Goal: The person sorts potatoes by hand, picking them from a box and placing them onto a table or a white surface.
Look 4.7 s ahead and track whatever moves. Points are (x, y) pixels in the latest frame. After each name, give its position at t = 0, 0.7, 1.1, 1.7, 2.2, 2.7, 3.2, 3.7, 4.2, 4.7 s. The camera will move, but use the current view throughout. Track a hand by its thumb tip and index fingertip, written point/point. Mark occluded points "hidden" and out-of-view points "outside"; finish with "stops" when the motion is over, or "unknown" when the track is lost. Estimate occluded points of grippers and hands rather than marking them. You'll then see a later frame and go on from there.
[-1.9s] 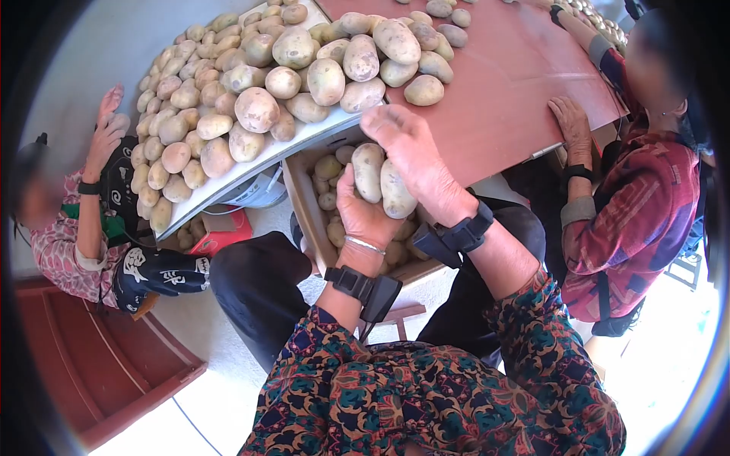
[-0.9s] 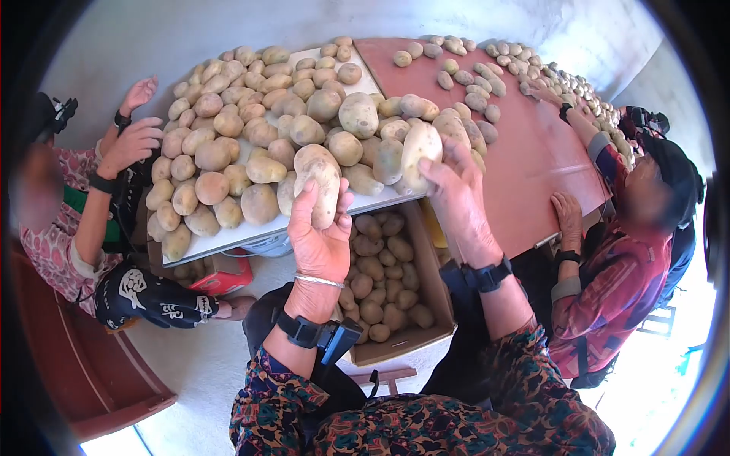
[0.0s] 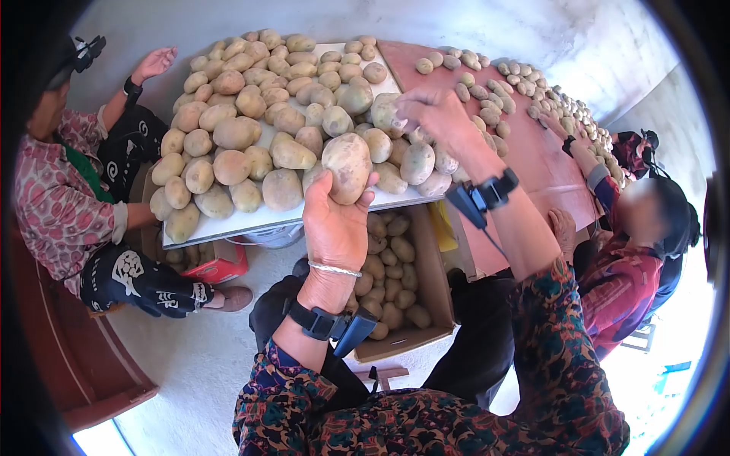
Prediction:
large pale blemished potato: (346, 168) (356, 151) (353, 147) (308, 106) (264, 136) (271, 134) stops
left hand: (327, 170)/(342, 155) (373, 179)/(325, 139) (367, 172)/(331, 143) (320, 179)/(318, 169) (312, 182)/(309, 172) (280, 177)/(279, 163) (262, 166)/(256, 151) (270, 161)/(268, 147) (270, 160)/(272, 146) (276, 160)/(281, 144)
right hand: (403, 108)/(402, 110) (378, 139)/(369, 121) (362, 135)/(359, 117) (318, 116)/(302, 89) (279, 142)/(259, 131) (359, 164)/(350, 162) (398, 260)/(397, 260) (390, 273)/(390, 250) (387, 268)/(387, 248) (387, 266)/(389, 248)

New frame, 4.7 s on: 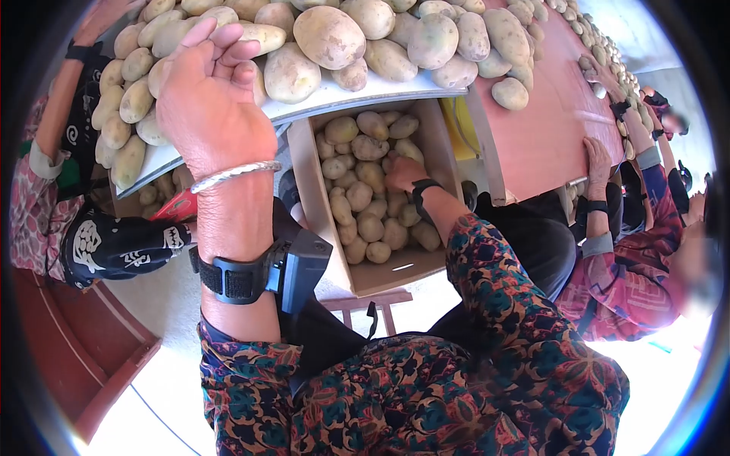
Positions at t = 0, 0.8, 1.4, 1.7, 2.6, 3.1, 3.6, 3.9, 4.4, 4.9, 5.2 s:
plump pale potato: hidden hidden (367, 172) (342, 81) outside stops
small oblong yellow potato: hidden hidden (397, 198) (387, 125) outside (219, 60) (219, 50) stops
greenish oval potato: hidden hidden hidden hidden hidden hidden hidden hidden hidden (375, 178) (348, 55)
left hand: (202, 47)/(213, 26) (218, 36)/(224, 21) (194, 50)/(200, 33) (204, 73)/(201, 66) (196, 86)/(210, 80) (192, 89)/(202, 83) (176, 70)/(181, 61) (167, 47)/(172, 32) (185, 32)/(184, 16) (179, 51)/(184, 35) (180, 62)/(185, 52)
right hand: (390, 177)/(393, 155) (386, 180)/(391, 167) (372, 195)/(360, 170) (325, 108)/(324, 58) outside (245, 53)/(216, 45) (380, 45)/(370, 24) (407, 146)/(404, 142) (406, 215)/(402, 208) (384, 177)/(377, 159) (364, 76)/(364, 36)

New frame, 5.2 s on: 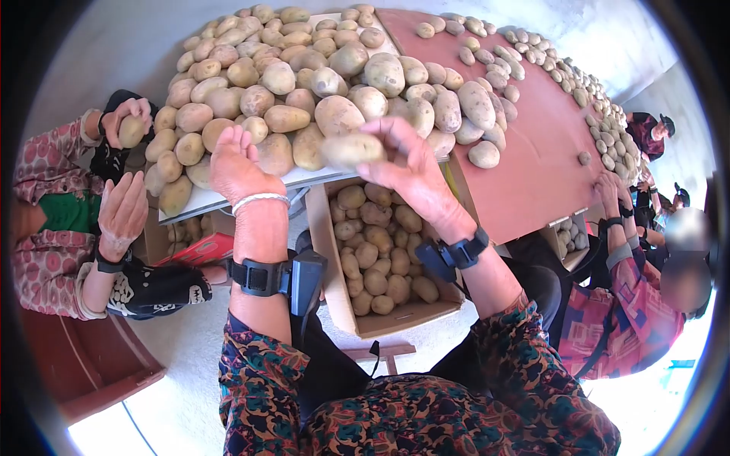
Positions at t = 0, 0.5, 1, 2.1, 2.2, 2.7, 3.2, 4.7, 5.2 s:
greenish oval potato: (351, 149) (314, 83) (323, 92) (304, 101) stops
left hand: (224, 136)/(226, 126) (280, 126)/(279, 105) (297, 123)/(297, 103) (265, 124)/(269, 103) (286, 125)/(290, 101) (385, 231)/(387, 223) (387, 289)/(363, 269) (403, 293)/(386, 261) (397, 297)/(389, 263)
right hand: (361, 168)/(362, 134) (316, 105)/(325, 68) (323, 113)/(339, 74) (353, 121)/(360, 78) (380, 123)/(388, 86) (465, 184)/(467, 165) (531, 183)/(531, 170) (548, 195)/(551, 184) (530, 193)/(529, 182)

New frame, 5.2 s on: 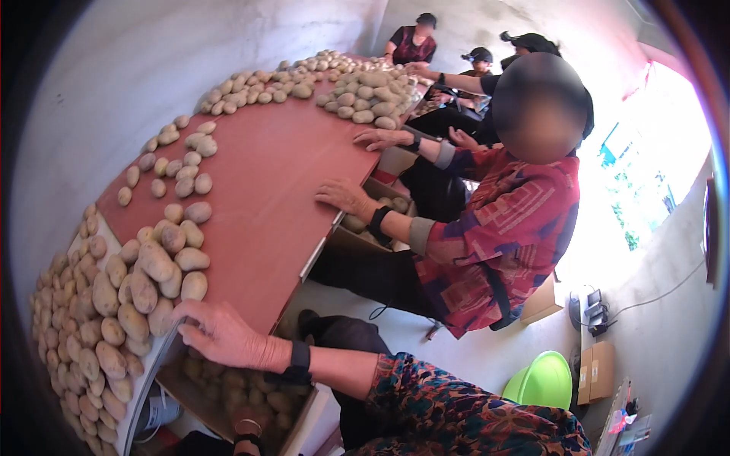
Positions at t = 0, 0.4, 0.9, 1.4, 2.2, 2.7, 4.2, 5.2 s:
smooth tan oval potato: hidden (218, 376) (169, 353) (116, 249) hidden hidden (123, 262) (123, 262)
tan speckled potato: hidden (215, 407) (175, 387) (137, 381) (86, 280) (85, 259) hidden hidden
left hand: (275, 415)/(251, 394) (213, 385)/(221, 379) (131, 360)/(161, 346) (109, 368)/(127, 356) (92, 373)/(114, 344) (92, 371)/(104, 351) (189, 399)/(184, 389) (201, 368)/(205, 374)
right hand: (186, 329)/(182, 319) (189, 359)/(176, 333) (154, 385)/(140, 349) (107, 274)/(106, 251) (80, 288)/(90, 282) (93, 268)/(98, 260) (208, 397)/(202, 382) (227, 452)/(217, 442)

